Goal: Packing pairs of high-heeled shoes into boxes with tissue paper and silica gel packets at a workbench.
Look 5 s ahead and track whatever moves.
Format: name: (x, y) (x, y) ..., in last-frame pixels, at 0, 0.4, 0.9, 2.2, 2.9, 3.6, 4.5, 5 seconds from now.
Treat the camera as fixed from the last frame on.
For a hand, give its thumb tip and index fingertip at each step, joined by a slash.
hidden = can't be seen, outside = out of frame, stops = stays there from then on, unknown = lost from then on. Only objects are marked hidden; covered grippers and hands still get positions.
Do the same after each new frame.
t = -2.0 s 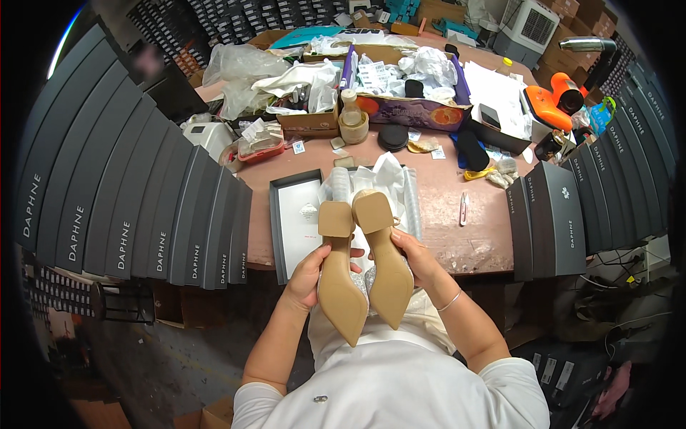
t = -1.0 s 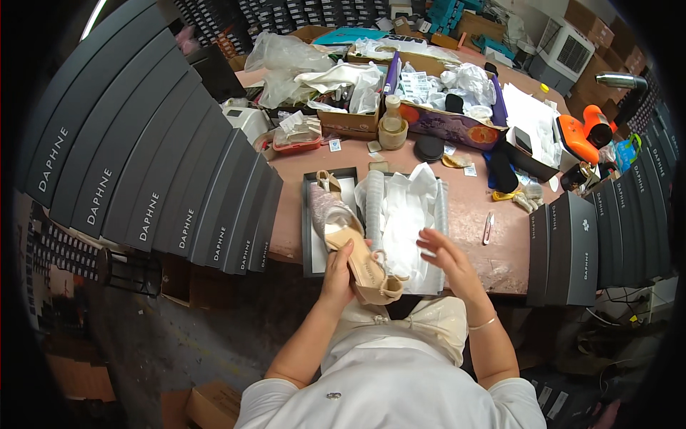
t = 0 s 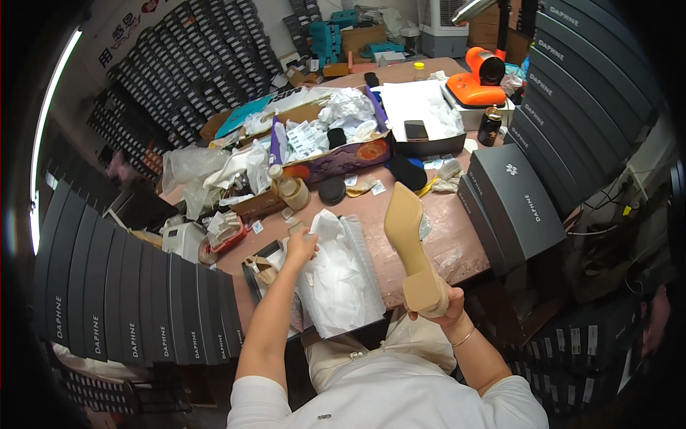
glittery high-heeled shoe with tan sole: (264, 272) (264, 272) (264, 272) (264, 272) (264, 272) (264, 272) (264, 272) (298, 285)
glittery high-heeled shoe with tan sole: (413, 251) (409, 262) (355, 301) hidden hidden hidden hidden hidden
white shoe dust bag: (336, 263) (305, 176) (273, 253) (390, 270) (368, 280) (394, 247) (376, 252) (376, 252)
white shoe dust bag: hidden (280, 278) (280, 278) (280, 278) (280, 278) (280, 278) (278, 361) (287, 380)
striped white tissue paper: (281, 264) (281, 264) (281, 264) (281, 264) (287, 263) (292, 262) (289, 289) (289, 289)
left hand: (315, 229)/(310, 228) (340, 206)/(328, 214) (303, 292)/(308, 281) (400, 339)/(410, 325) (303, 278)/(302, 268) (304, 260)/(289, 252) (326, 348)/(323, 341) (334, 346)/(331, 338)
right hand: (453, 289)/(411, 279) (460, 307)/(413, 294) (386, 298)/(349, 279) (398, 293)/(394, 272) (401, 299)/(390, 282) (397, 267)/(394, 243) (299, 308)/(290, 302) (282, 269)/(273, 267)

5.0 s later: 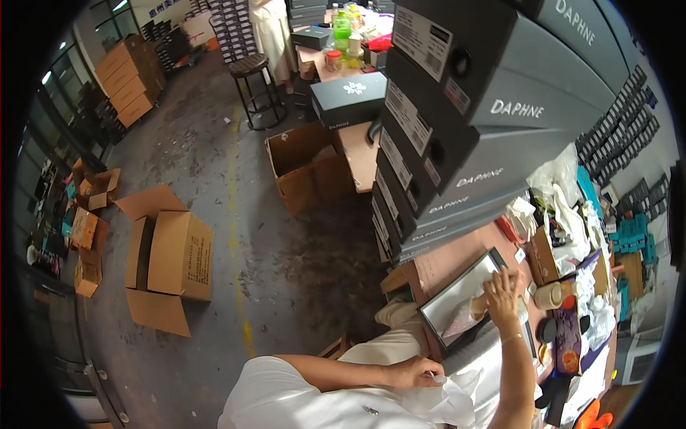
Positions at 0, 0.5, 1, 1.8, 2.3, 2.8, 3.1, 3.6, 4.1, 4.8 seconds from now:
glittery high-heeled shoe with tan sole: (472, 311) (521, 358) (501, 417) (491, 382) hidden hidden hidden (499, 350) hidden hidden
white shoe dust bag: (445, 401) (461, 370) (543, 281) (571, 390) (578, 411) (570, 406) (569, 401) (559, 383) (570, 388) (572, 408)
left hand: (433, 382)/(441, 376) (484, 317)/(491, 314) (532, 287)/(549, 280) (511, 354)/(518, 351) (497, 404)/(520, 411) (474, 414)/(494, 419) (493, 360)/(502, 356) (503, 305)/(502, 305) (498, 324)/(499, 316) (464, 401)/(495, 369)
right hand: (489, 295)/(489, 282) (516, 379)/(515, 363) outside/(489, 420) (495, 397)/(502, 360) (505, 400)/(504, 368) (507, 367)/(511, 349) (483, 369)/(499, 354) (510, 370)/(525, 364) (562, 350)/(560, 352) (524, 401)/(517, 382)

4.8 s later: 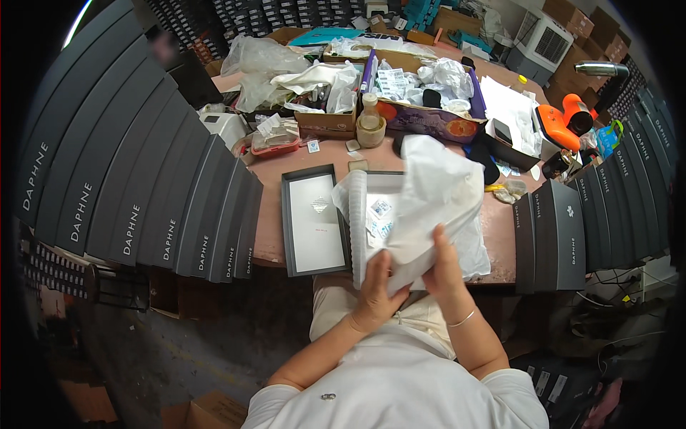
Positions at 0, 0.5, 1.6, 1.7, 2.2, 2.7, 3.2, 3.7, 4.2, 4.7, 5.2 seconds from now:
white shoe dust bag: (475, 249) (475, 249) (475, 249) (501, 225) (516, 239) (411, 251) (406, 221) hidden hidden hidden hidden
white shoe dust bag: (429, 206) (378, 230) hidden hidden hidden hidden hidden hidden hidden hidden hidden
dark gray shoebox base: (386, 228) (386, 228) (386, 228) (386, 228) (386, 228) (386, 228) (386, 228) (386, 228) (386, 228) (378, 242) (365, 238)
gray DAPHNE shoebox lid: (314, 221) (314, 221) (314, 221) (314, 221) (314, 221) (314, 221) (314, 221) (314, 221) (302, 208) (380, 233) (369, 232)
striped white tissue paper: (355, 220) (355, 220) (410, 224) (404, 225) (439, 205) (439, 205) (439, 205) (398, 204) (378, 223) hidden hidden
left hand: (399, 285)/(366, 248) (347, 275)/(359, 289) (393, 254)/(390, 241) (394, 253)/(388, 240) (395, 220)/(402, 217) (340, 261)/(333, 214) (413, 237)/(383, 218) (391, 242)/(386, 227) (319, 249)/(316, 241) (353, 250)/(336, 230) (334, 238)/(339, 240)
right hand: (439, 225)/(415, 220) (376, 265)/(390, 250) (480, 271)/(491, 248) (481, 268)/(485, 253) (464, 205)/(457, 190) (440, 281)/(433, 242) (432, 254)/(434, 252) (409, 267)/(410, 264) (358, 257)/(359, 217) (401, 238)/(411, 222) (387, 236)/(392, 232)

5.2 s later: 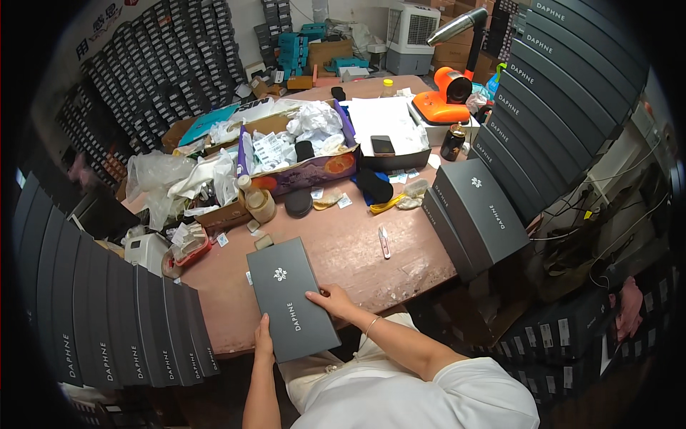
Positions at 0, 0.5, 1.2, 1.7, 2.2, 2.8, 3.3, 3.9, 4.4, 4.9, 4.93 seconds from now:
dark gray shoebox base: (294, 304) (453, 214) stops
gray DAPHNE shoebox lid: (292, 298) (500, 183) stops
gray DAPHNE shoebox lid: hidden hidden hidden (236, 339) (286, 297) (242, 318) (222, 326) stops
dark gray shoebox base: hidden hidden hidden (295, 322) (333, 303) (319, 288) stops
striped white tissue paper: hidden hidden hidden hidden hidden (296, 291) (249, 307) (234, 303) stops
white shoe dust bag: hidden hidden hidden hidden hidden hidden (316, 270) (289, 297) (271, 320) (254, 303) (249, 299)
pink glittery high-heeled shoe: hidden hidden hidden hidden hidden hidden hidden hidden (291, 273) (323, 278) (324, 276)
left hand: (267, 316)/(275, 315) (404, 323)/(403, 287) (316, 335)/(310, 315) (255, 309)/(270, 296) (299, 313)/(308, 306) (243, 330)/(223, 316) (312, 304)/(294, 291) (311, 336)/(281, 315) (238, 333)/(259, 318) (189, 312)/(204, 300) (181, 314)/(197, 302)
right hand: (309, 294)/(316, 287) (520, 169)/(516, 158) unknown

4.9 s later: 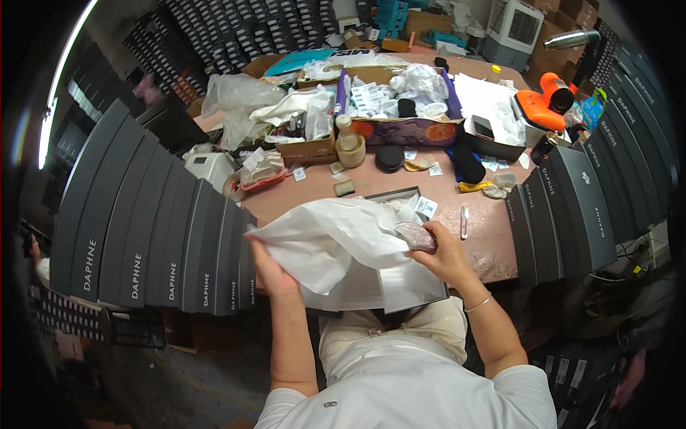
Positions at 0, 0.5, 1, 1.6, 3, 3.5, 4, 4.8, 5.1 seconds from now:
white shoe dust bag: (327, 238) (316, 218) (312, 225) stops
pink glittery high-heeled shoe: (411, 237) (406, 223) (365, 296) (361, 293) (353, 305) (354, 307) (356, 320) (360, 308) (353, 304)
white paper toe stuffing wad: hidden (432, 231) (356, 269) (376, 278) (395, 256) (395, 256) (393, 252) (349, 286) (342, 283)
left hand: (243, 236)/(265, 227) (327, 248)/(315, 227) (370, 310)/(384, 296) (368, 306)/(362, 282) (313, 267)/(341, 265) (310, 265)/(336, 262) (325, 290)/(361, 288) (354, 291)/(364, 285) (351, 295)/(365, 287)
right hand: (411, 252)/(423, 227) (444, 245)/(447, 232) (368, 280)/(367, 256) (377, 289)/(376, 261) (317, 307)/(327, 276) (328, 308)/(332, 297) (395, 270)/(394, 268) (373, 302)/(364, 290) (384, 250)/(383, 239)

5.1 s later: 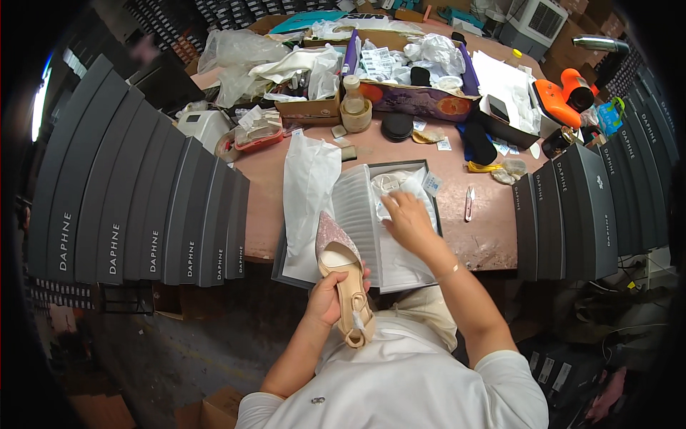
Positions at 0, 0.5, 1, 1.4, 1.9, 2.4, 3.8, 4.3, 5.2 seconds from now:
striped white tissue paper: (354, 209) (354, 209) (354, 209) (354, 209) (354, 209) (354, 209) (354, 209) (359, 228) (361, 218)
pink glittery high-heeled shoe: (345, 279) (366, 293) (346, 267) (349, 266) (352, 275) (338, 255) (316, 214) stops
white paper toe stuffing wad: (337, 257) (336, 250) (336, 243) (342, 242) (343, 251) (336, 232) hidden hidden hidden
thin white foam sheet: (405, 260) (405, 260) (405, 260) (405, 260) (405, 260) (405, 260) (428, 222) (466, 219) hidden
left hand: (345, 270)/(359, 263) (341, 261)/(361, 256) (326, 246)/(354, 249) (333, 245)/(358, 250) (335, 253)/(358, 250) (328, 235)/(350, 238) (422, 240)/(415, 236) (413, 267)/(404, 244) (371, 237)/(356, 213)
right hand: (382, 224)/(383, 213) (347, 251)/(344, 232) (394, 234)/(394, 227) (388, 235)/(384, 229) (352, 266)/(347, 253) (356, 233)/(366, 187) (465, 212)/(465, 209) (433, 225)/(437, 211) (431, 211)/(435, 195)

